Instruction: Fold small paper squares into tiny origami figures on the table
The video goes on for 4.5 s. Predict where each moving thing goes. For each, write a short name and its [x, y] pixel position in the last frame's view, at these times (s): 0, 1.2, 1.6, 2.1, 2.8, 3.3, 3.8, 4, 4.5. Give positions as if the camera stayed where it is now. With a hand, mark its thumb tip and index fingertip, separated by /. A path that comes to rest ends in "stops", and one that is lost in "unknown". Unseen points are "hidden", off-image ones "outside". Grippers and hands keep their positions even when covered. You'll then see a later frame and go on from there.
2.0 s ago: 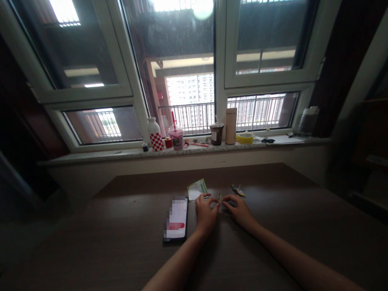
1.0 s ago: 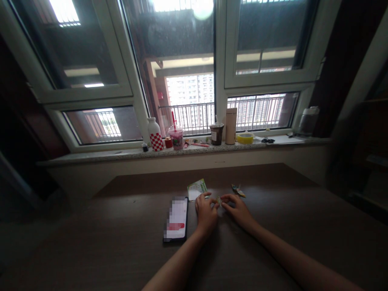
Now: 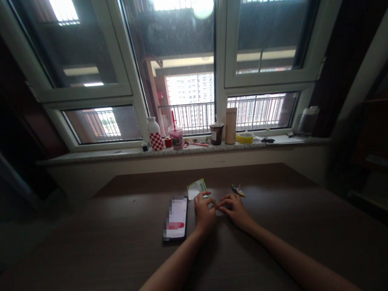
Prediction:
small green and white folded origami paper: [217, 206] [217, 207] [217, 209] [217, 207] [217, 201] [220, 198] [222, 201] [222, 202] [224, 206]
right hand: [219, 207]/[219, 207] [220, 208]/[219, 208] [219, 209]/[219, 209] [219, 209]/[220, 209] [219, 205]/[220, 207] [222, 200]/[221, 201] [222, 200]/[223, 203] [222, 199]/[223, 202] [224, 197]/[224, 201]

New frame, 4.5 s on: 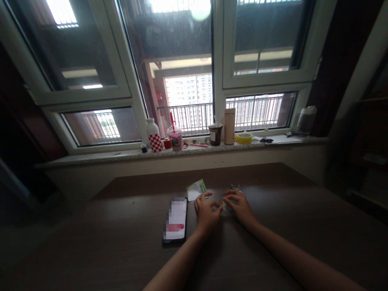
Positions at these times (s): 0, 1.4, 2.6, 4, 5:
right hand: [224, 198]/[224, 202] [222, 205]/[221, 203] [222, 206]/[220, 203] [224, 211]/[221, 212] [223, 206]/[222, 206]

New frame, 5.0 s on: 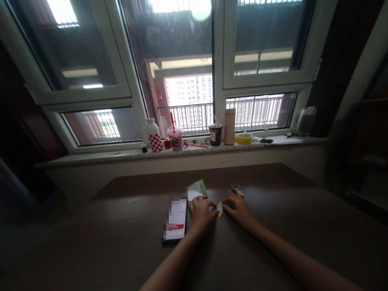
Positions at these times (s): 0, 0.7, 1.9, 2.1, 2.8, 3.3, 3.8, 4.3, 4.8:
left hand: [218, 210]/[216, 208] [217, 210]/[217, 209] [220, 207]/[220, 208] [220, 206]/[218, 206] [219, 207]/[220, 209] [218, 204]/[218, 206] [218, 203]/[218, 204] [219, 206]/[220, 208] [213, 204]/[217, 202]

